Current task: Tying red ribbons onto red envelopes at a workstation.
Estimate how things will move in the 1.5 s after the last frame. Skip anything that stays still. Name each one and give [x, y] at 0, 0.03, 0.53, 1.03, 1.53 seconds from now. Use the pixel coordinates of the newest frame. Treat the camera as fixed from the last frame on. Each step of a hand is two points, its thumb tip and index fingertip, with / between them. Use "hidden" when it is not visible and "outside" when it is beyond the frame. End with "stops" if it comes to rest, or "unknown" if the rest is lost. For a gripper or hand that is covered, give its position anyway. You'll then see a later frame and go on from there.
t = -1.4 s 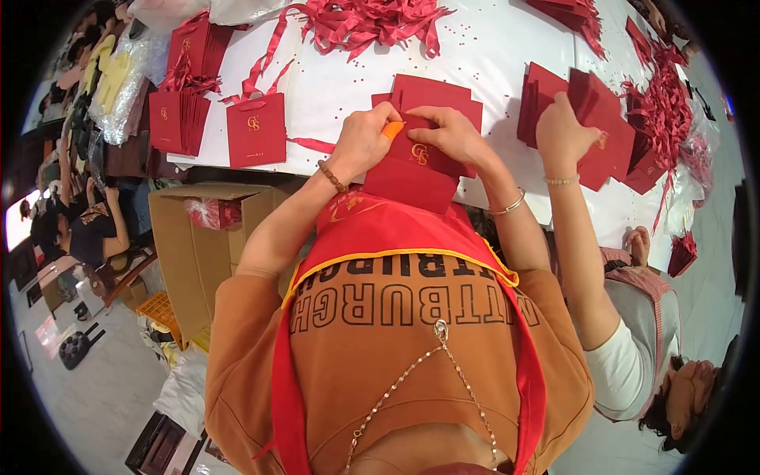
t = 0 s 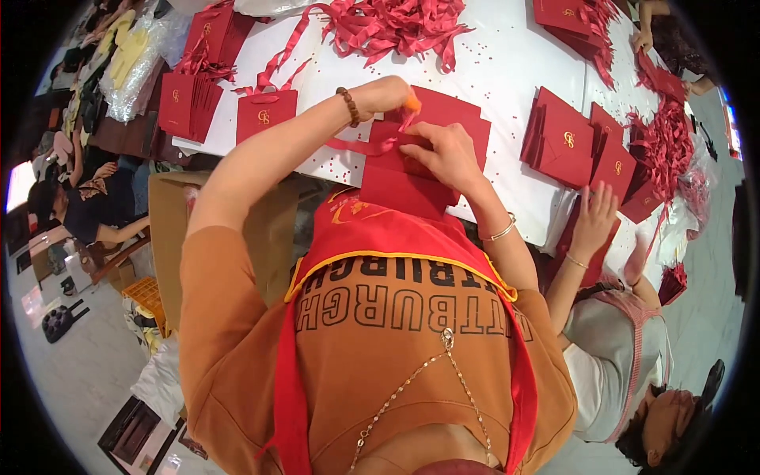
red satin ribbon: [378, 147] [380, 142] [369, 132] [372, 125] [410, 116]
left hand: [412, 114]/[412, 121] [416, 110]/[414, 117] [331, 141]/[346, 121] [314, 86]/[332, 72] [398, 132]/[402, 129]
right hand: [407, 147]/[410, 131] [406, 148]/[409, 131] [428, 141]/[432, 125] [419, 139]/[423, 124] [444, 153]/[451, 137]

